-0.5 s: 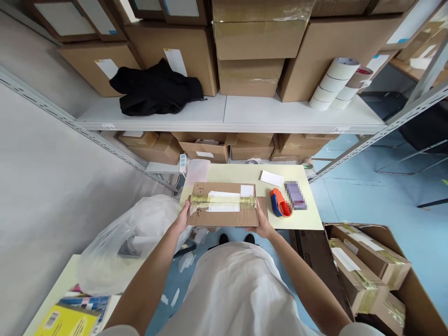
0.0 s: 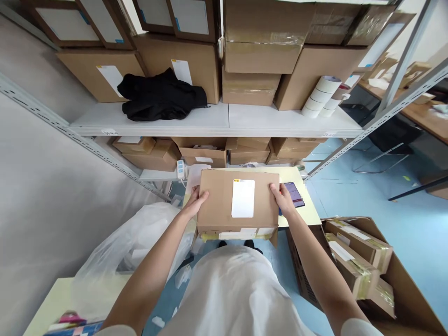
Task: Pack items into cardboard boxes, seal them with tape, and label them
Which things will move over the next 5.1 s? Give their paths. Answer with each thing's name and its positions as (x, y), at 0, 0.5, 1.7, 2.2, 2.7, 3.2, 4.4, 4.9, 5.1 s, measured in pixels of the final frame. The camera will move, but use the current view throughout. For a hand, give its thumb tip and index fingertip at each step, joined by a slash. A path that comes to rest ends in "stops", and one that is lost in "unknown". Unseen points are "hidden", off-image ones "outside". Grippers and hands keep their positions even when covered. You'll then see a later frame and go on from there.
cardboard box with white labels: (238, 203) (237, 205) (237, 202) (233, 202) (239, 206) (241, 198) (247, 201) (246, 202) (243, 199)
pink plastic-wrapped packet: (195, 176) (195, 176) (195, 176) (195, 176) (195, 176) (195, 176) (200, 175) (196, 171) (182, 170)
left hand: (206, 191)/(207, 186) (211, 198)/(208, 193) (196, 187)/(192, 174) (211, 200)/(207, 199) (225, 230)/(205, 202) (226, 228)/(211, 202) (202, 193)/(194, 190) (193, 188)/(190, 184) (171, 188)/(168, 184)
right hand: (272, 186)/(271, 186) (263, 200)/(266, 192) (282, 192)/(287, 181) (256, 216)/(253, 200) (253, 230)/(250, 222) (234, 189)/(236, 174) (211, 201)/(221, 181) (210, 199)/(222, 179) (226, 201)/(231, 180)

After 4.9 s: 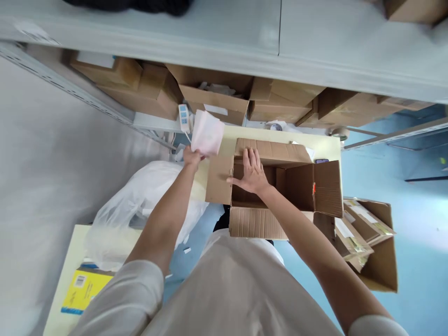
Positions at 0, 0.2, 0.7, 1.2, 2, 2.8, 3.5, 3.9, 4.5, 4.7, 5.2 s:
cardboard box with white labels: (273, 189) (273, 187) (267, 190) (276, 195) (264, 175) (262, 183) (262, 173) (265, 174) (267, 176) (268, 179) (266, 181)
orange and blue tape dispenser: (314, 189) (314, 189) (314, 189) (314, 189) (314, 189) (314, 189) (314, 189) (308, 180) (342, 160) (312, 170) (297, 171)
pink plastic-wrapped packet: (207, 133) (188, 142) (375, 268) hidden hidden hidden hidden hidden hidden hidden hidden
left hand: (200, 151)/(197, 145) (172, 155)/(167, 148) (244, 173)/(244, 167) (216, 181)/(198, 169) (222, 185)/(224, 173) (222, 180)/(222, 167) (256, 187)/(253, 160) (255, 188)/(251, 163) (258, 193)/(252, 168) (258, 195)/(253, 170) (262, 175)/(253, 161)
right hand: (226, 177)/(243, 149) (248, 186)/(258, 156) (292, 215)/(317, 191) (316, 204)/(340, 193) (302, 199)/(298, 195) (298, 185)/(304, 170) (297, 173)/(303, 159) (298, 189)/(299, 187) (353, 166)/(348, 175) (326, 154)/(330, 168) (306, 157)/(307, 168)

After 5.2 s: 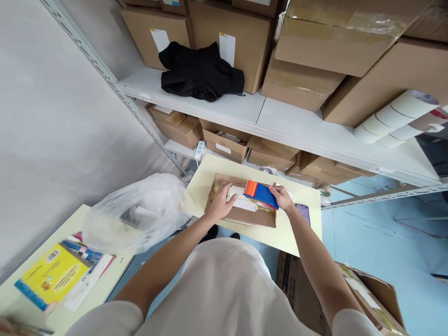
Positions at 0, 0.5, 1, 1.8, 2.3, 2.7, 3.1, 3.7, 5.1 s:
cardboard box with white labels: (242, 203) (242, 203) (242, 203) (241, 201) (234, 198) (229, 196) stops
orange and blue tape dispenser: (261, 195) (255, 197) (264, 198) (266, 199) (299, 209) (278, 209) (276, 212) (268, 208) (285, 226)
left hand: (236, 194)/(233, 184) (239, 190)/(238, 195) (208, 187)/(205, 192) (225, 226)/(227, 190) unknown
right hand: (269, 186)/(272, 198) (264, 190)/(271, 201) (271, 190)/(282, 202) (272, 191)/(283, 203) (300, 202)/(310, 214) (282, 204)/(285, 215) (280, 205)/(283, 218) (266, 202)/(270, 203) (241, 222)/(260, 200)

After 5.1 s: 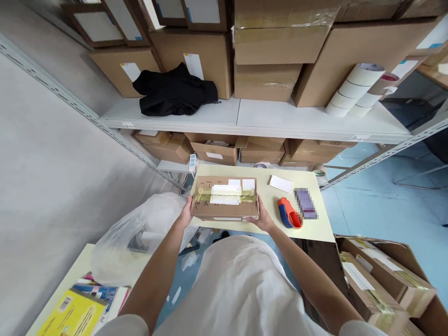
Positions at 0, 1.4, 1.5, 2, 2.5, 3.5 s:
cardboard box with white labels: (225, 198) (229, 199) (227, 198) (225, 188) (234, 185) (235, 197)
orange and blue tape dispenser: (288, 213) (288, 213) (288, 213) (287, 210) (275, 205) (262, 238)
left hand: (190, 195)/(202, 195) (204, 193)/(204, 186) (204, 191)/(205, 188) (215, 184)/(210, 172) (264, 187)/(263, 177) (253, 189)/(252, 189)
right hand: (246, 220)/(259, 194) (258, 195)/(257, 196) (256, 194)/(254, 193) (273, 209)/(278, 205) (277, 213)/(277, 217) (265, 233)/(260, 241)

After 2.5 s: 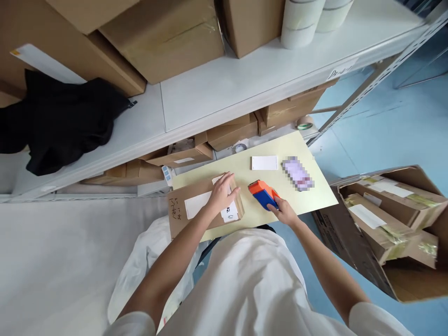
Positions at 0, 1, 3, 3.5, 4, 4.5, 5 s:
cardboard box with white labels: (204, 204) (215, 209) (207, 202) (199, 197) (199, 198) (206, 194) (208, 195)
orange and blue tape dispenser: (264, 195) (260, 238) (248, 245) (252, 232) (256, 221) (250, 205) (244, 189)
left hand: (240, 189)/(237, 175) (235, 187)/(234, 185) (217, 179)/(217, 163) (204, 188)/(201, 172) (208, 187)/(205, 171) (200, 191)/(186, 177) (214, 187)/(206, 166)
right hand: (267, 205)/(270, 207) (262, 229)/(259, 239) (246, 248)/(249, 227) unknown

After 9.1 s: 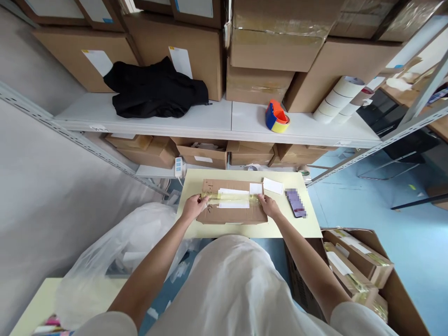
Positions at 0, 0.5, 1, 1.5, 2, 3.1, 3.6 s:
white label sheet: (273, 186) (273, 186) (271, 187) (280, 177) (274, 171) (264, 167) (288, 175)
white label sheet: hidden hidden hidden hidden (284, 175) (276, 183) hidden
left hand: (208, 197)/(204, 203) (237, 190)/(236, 180) (272, 187)/(270, 183) (276, 175)/(271, 174) (269, 168)/(269, 163) (271, 165)/(270, 168) (287, 169)/(285, 171)
right hand: (260, 195)/(259, 201) (272, 205)/(271, 202) (273, 198)/(270, 190) (281, 186)/(276, 182) (280, 179)/(276, 182) (283, 188)/(279, 187) (286, 182)/(286, 170)

